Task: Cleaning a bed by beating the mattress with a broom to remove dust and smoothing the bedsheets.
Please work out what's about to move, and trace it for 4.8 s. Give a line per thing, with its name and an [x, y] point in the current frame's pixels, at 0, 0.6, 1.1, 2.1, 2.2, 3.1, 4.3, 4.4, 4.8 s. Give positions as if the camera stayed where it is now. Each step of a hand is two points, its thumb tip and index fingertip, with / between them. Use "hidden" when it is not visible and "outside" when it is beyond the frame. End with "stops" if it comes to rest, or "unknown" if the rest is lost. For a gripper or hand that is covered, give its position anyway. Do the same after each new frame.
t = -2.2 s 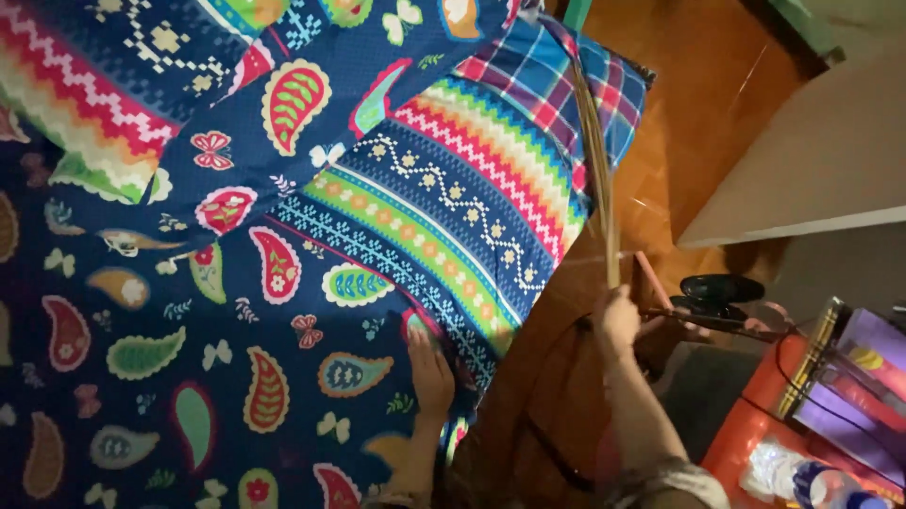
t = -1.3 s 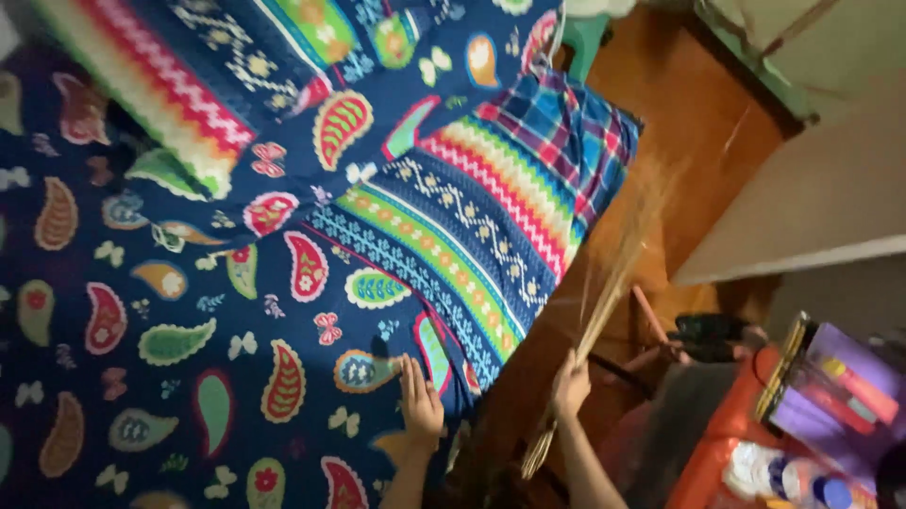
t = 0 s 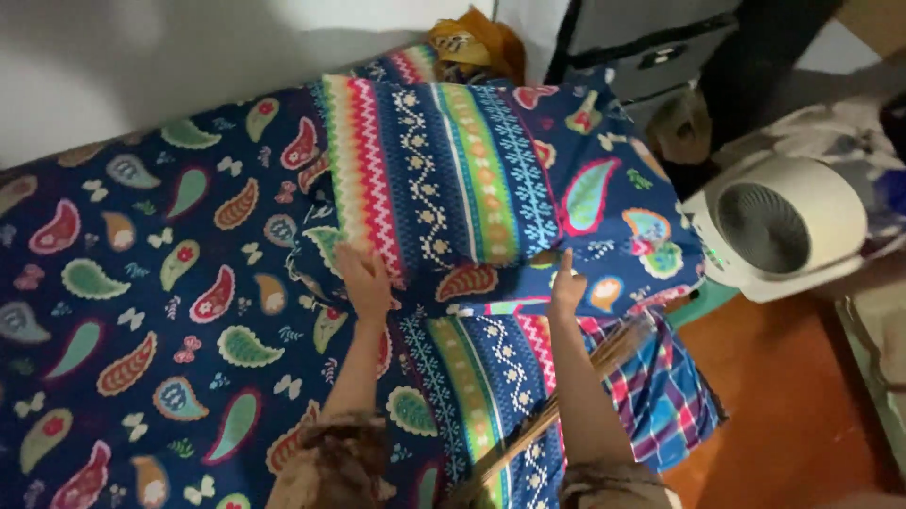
striped paisley pillow: [481, 177] [477, 169] [482, 168] [47, 383] [67, 398] [106, 388] stops
blue paisley bolster: [503, 287] [503, 287] [503, 287] [503, 287] [503, 287] [482, 253] outside outside outside
left hand: [379, 253]/[345, 238] [381, 202]/[368, 229] [308, 218]/[308, 238] outside [166, 471]/[178, 486] [453, 264]/[441, 233] outside outside outside
right hand: [566, 249]/[566, 275] [603, 206]/[598, 231] [637, 140]/[645, 162] [203, 228]/[213, 225] [196, 266]/[207, 265] [539, 276]/[553, 243] outside outside outside

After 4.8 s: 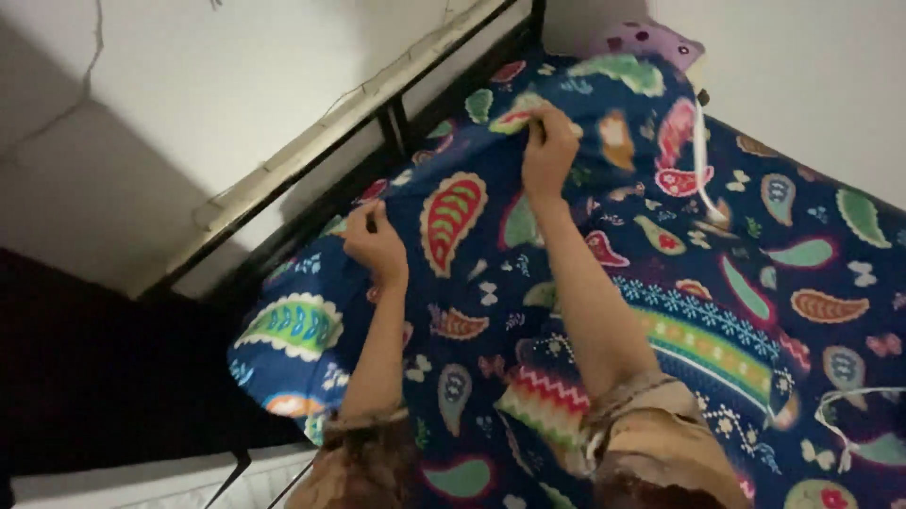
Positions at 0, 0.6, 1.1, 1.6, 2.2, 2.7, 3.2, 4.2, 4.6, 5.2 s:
striped paisley pillow: [679, 346] [679, 346] [679, 346] [679, 346] [679, 346] [679, 346] [679, 346] [679, 346] [679, 346] [645, 366]
blue paisley bolster: [467, 219] [493, 228] stops
blue paisley bolster: outside outside outside outside outside outside [749, 301] [471, 190] [478, 193] [477, 196]
left hand: [385, 201]/[383, 203] [623, 354]/[612, 326] outside outside outside outside [636, 300]/[639, 298] [488, 243]/[488, 248] [496, 254]/[494, 248] [547, 326]/[540, 349]
right hand: [532, 116]/[526, 116] [656, 366]/[657, 357] outside outside outside outside outside [526, 223]/[532, 214] [582, 292]/[589, 284] [725, 450]/[727, 473]

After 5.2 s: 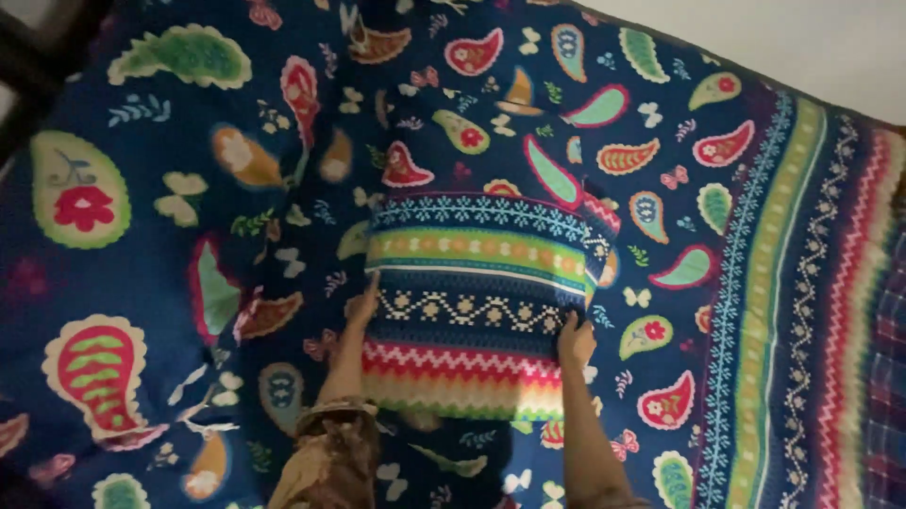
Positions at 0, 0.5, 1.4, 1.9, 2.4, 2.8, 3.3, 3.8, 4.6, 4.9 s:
stick broom: outside outside outside outside outside outside outside outside outside [631, 421]
striped paisley pillow: [484, 269] [483, 275] [355, 191] [348, 179] [352, 171] [338, 188] [340, 171] [326, 200] stops
left hand: [382, 263]/[387, 287] [396, 261]/[398, 260] [270, 154]/[249, 204] [261, 149]/[237, 157] [253, 162]/[231, 160] [235, 163]/[217, 167] [351, 223]/[326, 192] [519, 435]/[525, 403] outside [577, 473]/[581, 445]
right hand: [574, 310]/[580, 327] [570, 356]/[562, 368] [458, 270]/[466, 261] [406, 249]/[414, 252] [305, 253]/[340, 196] [259, 237]/[291, 178] [345, 253]/[355, 217] [540, 425]/[562, 412] outside [598, 494]/[602, 501]

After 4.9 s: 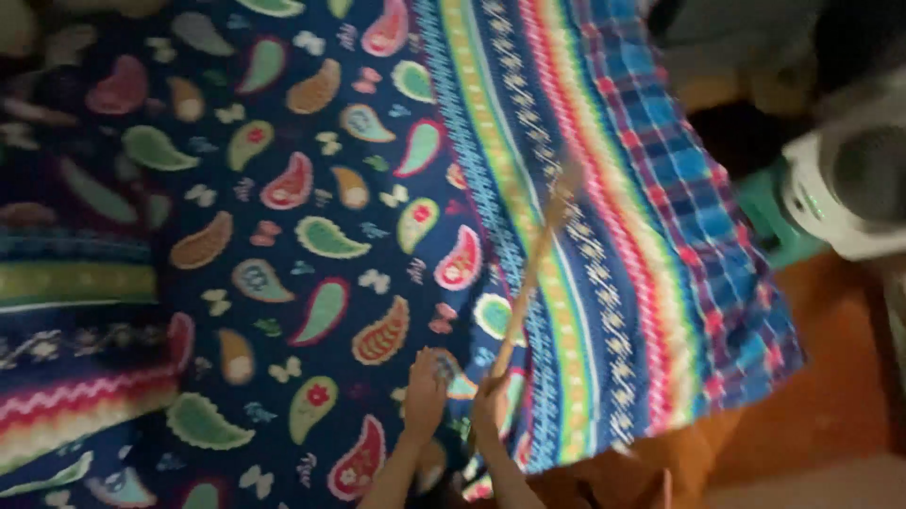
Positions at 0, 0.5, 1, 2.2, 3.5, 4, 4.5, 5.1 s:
stick broom: [524, 297] [336, 294] [402, 224] [423, 83] [572, 106] [420, 217] [695, 200] [571, 248]
left hand: [439, 371]/[433, 347] [351, 373]/[338, 353] [388, 324]/[373, 306] [379, 290]/[365, 274] [409, 281]/[399, 259] [437, 287]/[426, 266] [481, 300]/[474, 276] [502, 323]/[496, 295]
right hand: [482, 375]/[495, 378] [413, 340]/[415, 335] [451, 320]/[449, 308] [459, 155]/[457, 151] [562, 186]/[563, 198] [469, 284]/[471, 272] [642, 244]/[637, 257] [597, 311]/[593, 306]

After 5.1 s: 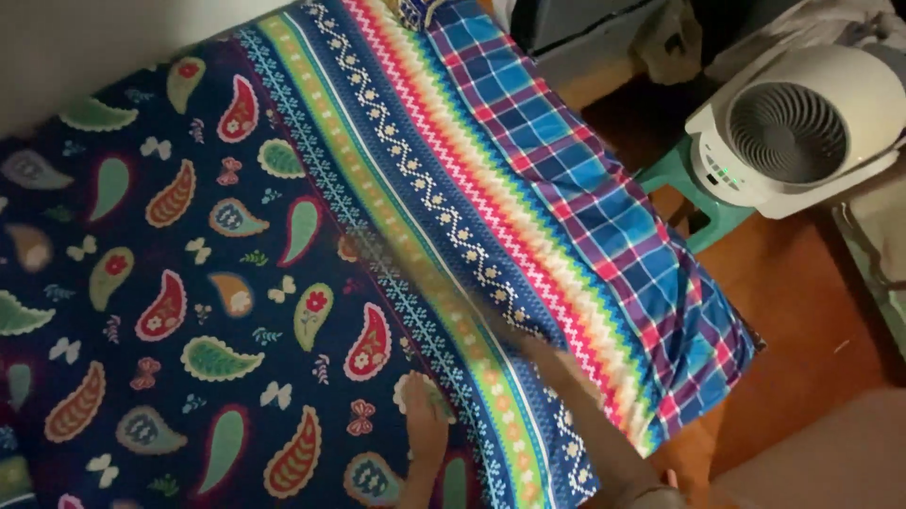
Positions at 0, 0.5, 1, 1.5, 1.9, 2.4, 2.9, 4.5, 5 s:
stick broom: [474, 304] [467, 341] [677, 345] [547, 389] [569, 378] [453, 465] outside [405, 398] [669, 307]
left hand: [430, 397]/[417, 369] [440, 427]/[424, 399] [456, 444]/[441, 414] [461, 472]/[460, 436] [458, 488]/[453, 456] outside outside [394, 482]/[385, 451] [460, 423]/[451, 395]
right hand: [535, 347]/[531, 341] [522, 407]/[518, 417] [635, 386]/[635, 407] [589, 484]/[592, 487] [546, 464]/[553, 472] outside outside [474, 453]/[476, 447] [641, 351]/[644, 371]

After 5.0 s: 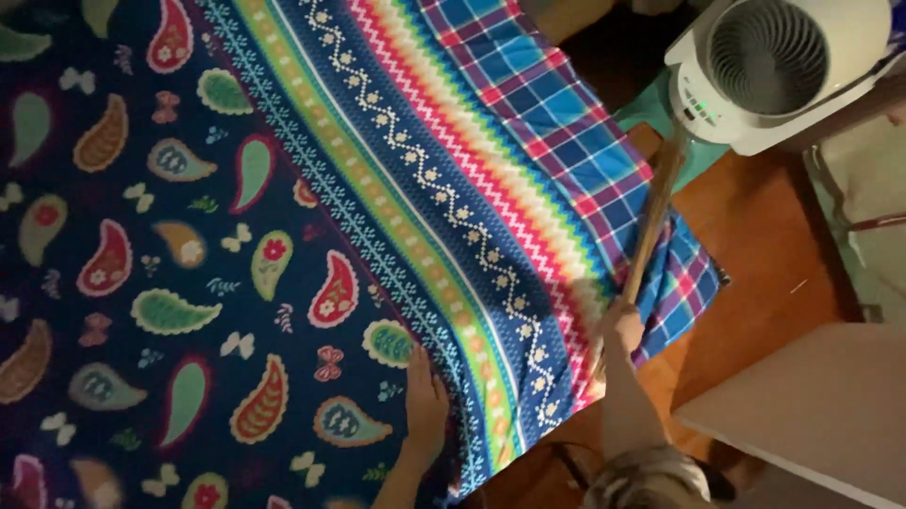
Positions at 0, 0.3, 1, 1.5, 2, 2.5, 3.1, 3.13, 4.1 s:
stick broom: [644, 252] [412, 282] [467, 195] [247, 274] [87, 256] [265, 97] [289, 53] [310, 41] [531, 96]
left hand: [434, 374]/[424, 347] [410, 358]/[388, 337] [321, 409]/[291, 401] [239, 440]/[203, 438] [211, 338]/[182, 329] [227, 316]/[194, 304] [227, 307]/[195, 294] [233, 307]/[204, 295] [359, 304]/[335, 286]
right hand: [616, 296]/[618, 315] [462, 352]/[458, 346] [452, 271]/[463, 281] [336, 290]/[344, 291] [188, 285]/[180, 270] [268, 177]/[281, 181] [323, 112]/[332, 106] [341, 111]/[357, 110] [515, 169]/[521, 180]

